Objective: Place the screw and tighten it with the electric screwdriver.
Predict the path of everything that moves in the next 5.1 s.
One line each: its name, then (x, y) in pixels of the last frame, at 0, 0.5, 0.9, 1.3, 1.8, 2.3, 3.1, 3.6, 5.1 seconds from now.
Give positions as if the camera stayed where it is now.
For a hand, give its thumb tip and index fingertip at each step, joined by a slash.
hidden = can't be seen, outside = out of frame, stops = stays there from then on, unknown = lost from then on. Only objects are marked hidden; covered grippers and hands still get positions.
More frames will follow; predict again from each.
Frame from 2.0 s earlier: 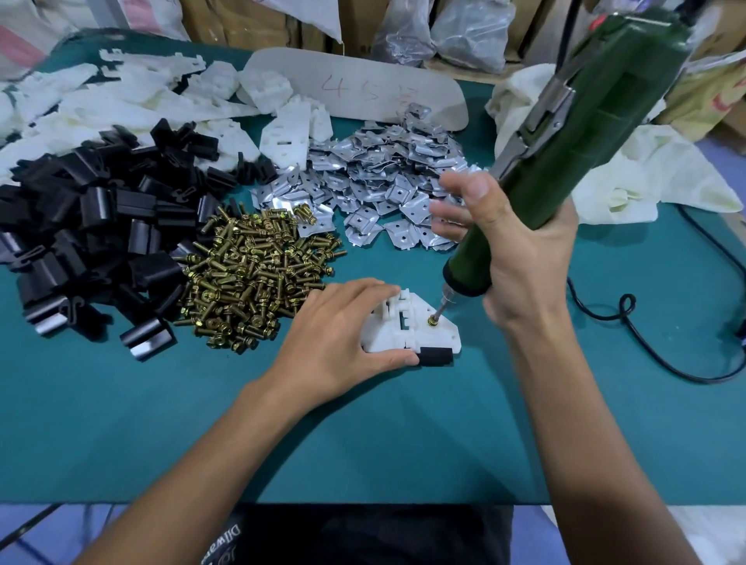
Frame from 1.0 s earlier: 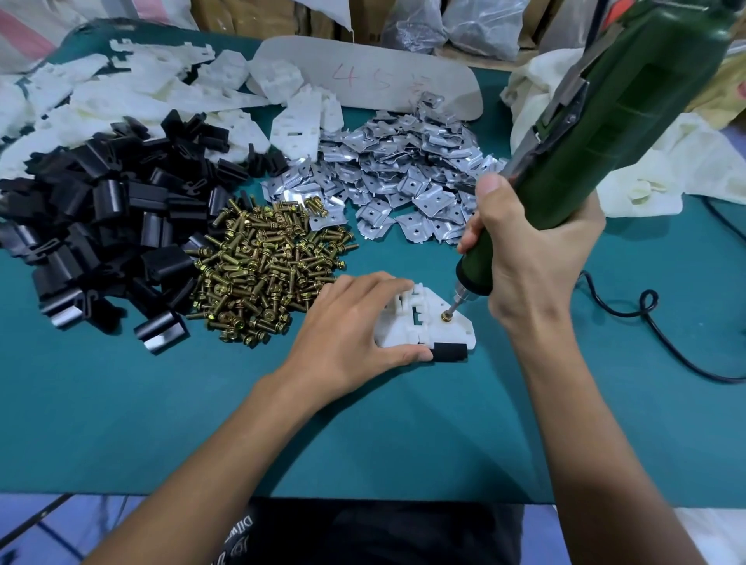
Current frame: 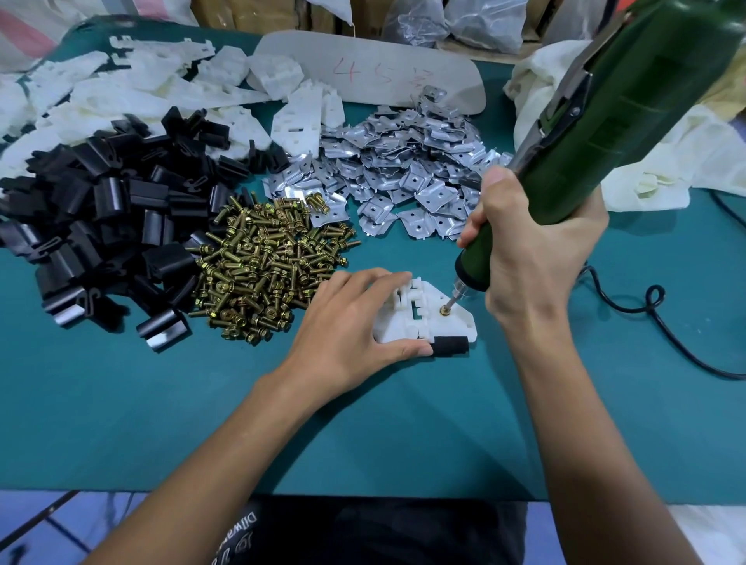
green electric screwdriver: (580, 137) (583, 136) (677, 164) (720, 169) (704, 158) (656, 145) (628, 152) (598, 141) (623, 145)
white plastic plate with black clips and brass screws: (416, 315) (415, 315) (416, 317) (399, 320) (415, 312) (420, 316) (418, 316) (418, 318) (413, 306)
left hand: (431, 344)/(407, 274) (433, 343)/(405, 272) (432, 342)/(427, 260) (429, 281)/(362, 238) (416, 356)/(443, 259) (470, 354)/(418, 281) (453, 344)/(413, 280) (450, 340)/(413, 290) (442, 331)/(407, 280)
right hand: (488, 164)/(510, 180) (486, 164)/(514, 176) (601, 130)/(604, 145) (624, 139)/(622, 155) (596, 144)/(590, 168) (551, 145)/(554, 168) (527, 162)/(547, 181) (486, 171)/(520, 192) (523, 147)/(547, 170)

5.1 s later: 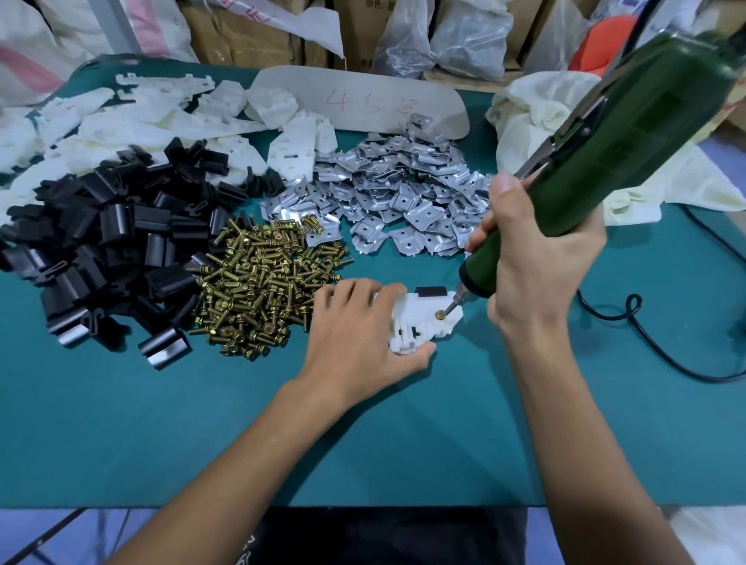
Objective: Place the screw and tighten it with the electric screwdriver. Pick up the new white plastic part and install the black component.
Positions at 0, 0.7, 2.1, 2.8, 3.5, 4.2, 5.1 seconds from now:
green electric screwdriver: (579, 169) (566, 172) (546, 326) (550, 320) stops
white plastic plate with black clips and brass screws: (404, 319) (404, 318) (407, 321) (405, 291) (681, 254) (688, 231) (688, 231)
left hand: (433, 342)/(399, 295) (433, 340)/(399, 294) (436, 344)/(400, 298) (377, 281)/(387, 278) (400, 300)/(404, 314) (406, 302)/(402, 316) (315, 149)/(273, 137)
right hand: (495, 172)/(519, 191) (489, 175)/(515, 188) (504, 299)/(539, 319) (385, 341)/(388, 295) (698, 237)/(708, 211) (548, 226)/(568, 200) (382, 284)/(382, 264)

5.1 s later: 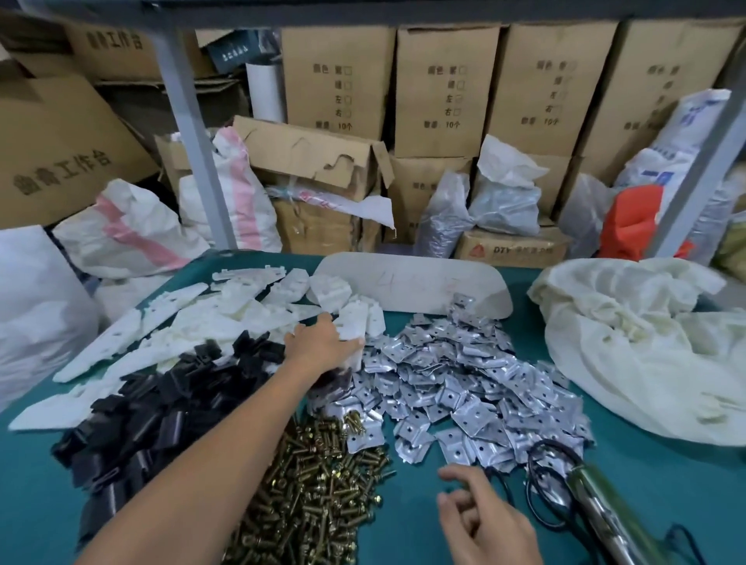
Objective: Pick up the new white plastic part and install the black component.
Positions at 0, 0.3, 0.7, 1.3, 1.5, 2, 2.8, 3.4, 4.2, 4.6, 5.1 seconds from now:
white plastic plate: (349, 327) (351, 327) (387, 320) outside outside outside outside outside outside stops
left hand: (363, 337)/(327, 322) (355, 331)/(335, 300) (378, 333)/(368, 312) outside outside (421, 544)/(436, 531) outside/(420, 551) (291, 447)/(285, 459) (233, 381)/(228, 373) (220, 365)/(216, 362) (199, 368)/(200, 361)
right hand: (427, 514)/(427, 493) (433, 507)/(432, 490) (436, 501)/(435, 488) (521, 506)/(448, 531) (451, 562)/(451, 528) outside/(469, 525) outside/(458, 513) (454, 557)/outside outside outside outside

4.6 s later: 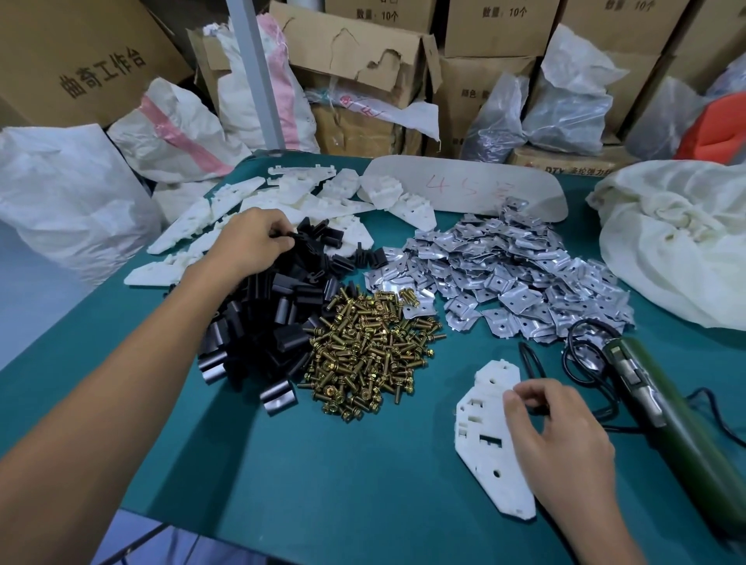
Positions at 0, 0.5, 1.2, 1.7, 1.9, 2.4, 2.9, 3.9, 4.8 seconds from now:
white plastic plate: (494, 437) (494, 437) (494, 437) (494, 437) (494, 437) (507, 422) (503, 431) stops
black plastic clip: hidden hidden hidden (514, 388) (537, 374) (567, 366) (570, 376) (526, 377) (519, 380)
black plastic clip: hidden hidden (304, 219) (476, 399) (445, 356) (439, 379) stops
left hand: (291, 239)/(288, 237) (274, 240)/(274, 235) (304, 227)/(303, 224) (473, 382)/(479, 377) (450, 348)/(458, 343) (545, 453)/(521, 403) (551, 485)/(506, 370) (557, 496)/(490, 352) (556, 493)/(491, 353)
right hand: (508, 397)/(512, 401) (508, 398)/(513, 406) (513, 390)/(527, 383) (523, 392)/(515, 379) (549, 378)/(539, 373) (577, 368)/(569, 362) (578, 381)/(581, 375) (533, 382)/(532, 362) (520, 384)/(529, 365)

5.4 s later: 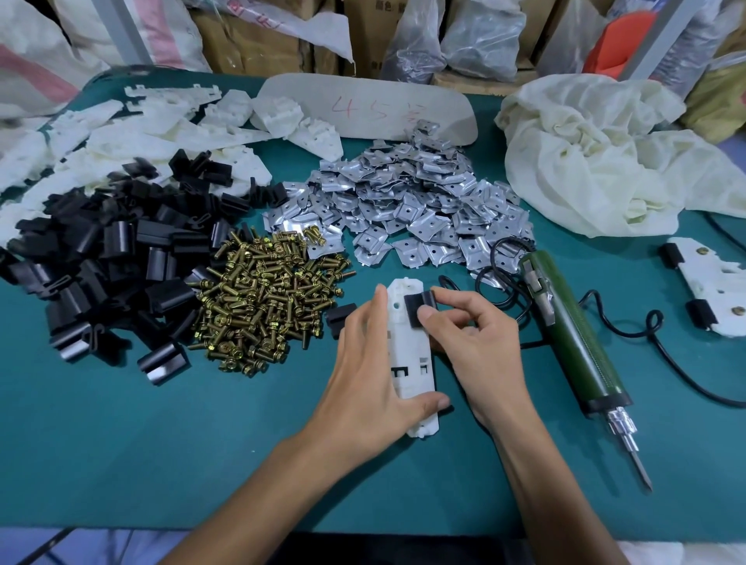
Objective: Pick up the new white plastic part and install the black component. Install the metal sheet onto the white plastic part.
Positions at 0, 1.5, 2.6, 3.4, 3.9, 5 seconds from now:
white plastic plate: (410, 356) (418, 358) (419, 359) (384, 289) (378, 292) (396, 369)
black plastic clip: (420, 308) (427, 307) (420, 309) (383, 241) (383, 245) (420, 318)
black plastic clip: (339, 319) (339, 319) (457, 299) (431, 314) (417, 323) (427, 408)
left hand: (454, 403)/(395, 283) (432, 357)/(393, 286) (435, 368)/(385, 322) (380, 278)/(358, 269) (382, 281)/(357, 269) (362, 218)/(357, 229)
right hand: (423, 309)/(428, 297) (427, 307)/(435, 290) (463, 302)/(458, 288) (440, 309)/(416, 299) (414, 323)/(420, 302) (427, 312)/(433, 349)

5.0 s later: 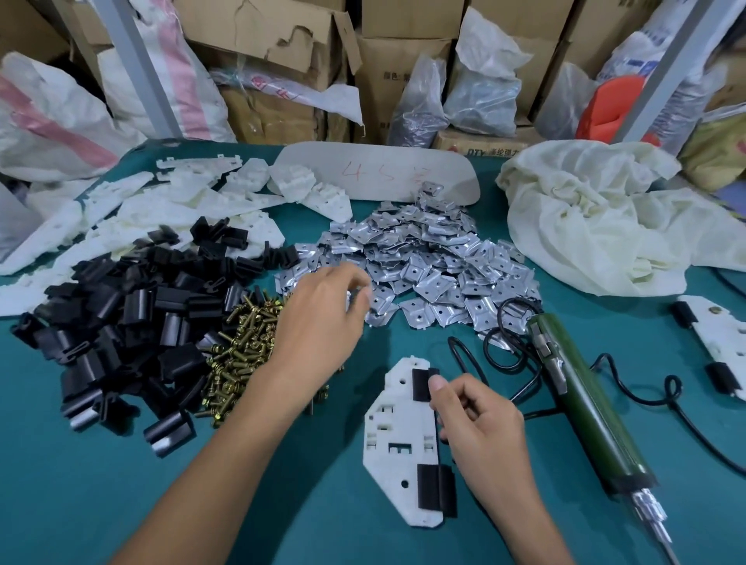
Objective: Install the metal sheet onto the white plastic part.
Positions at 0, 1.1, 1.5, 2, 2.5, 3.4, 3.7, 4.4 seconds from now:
white plastic plate: (403, 441) (403, 441) (403, 441) (403, 441) (403, 441) (403, 441) (403, 441) (400, 417)
black plastic clip: (436, 488) (436, 488) (436, 488) (436, 488) (436, 488) (436, 488) (436, 488) (421, 473)
silver metal sheet bracket: hidden (413, 326) (424, 359) (452, 433) (400, 380) (405, 377) (407, 378) (421, 360)
left hand: (368, 285)/(364, 295) (409, 352)/(373, 305) (414, 390)/(376, 329) (439, 468)/(450, 356) (418, 410)/(391, 355) (430, 404)/(400, 358) (429, 408)/(404, 356) (407, 369)/(408, 388)
right hand: (434, 381)/(442, 419) (428, 362)/(434, 347) (440, 390)/(415, 344) (445, 384)/(405, 421) (464, 340)/(443, 370) (436, 373)/(428, 371) (425, 373)/(430, 368) (438, 362)/(443, 349)

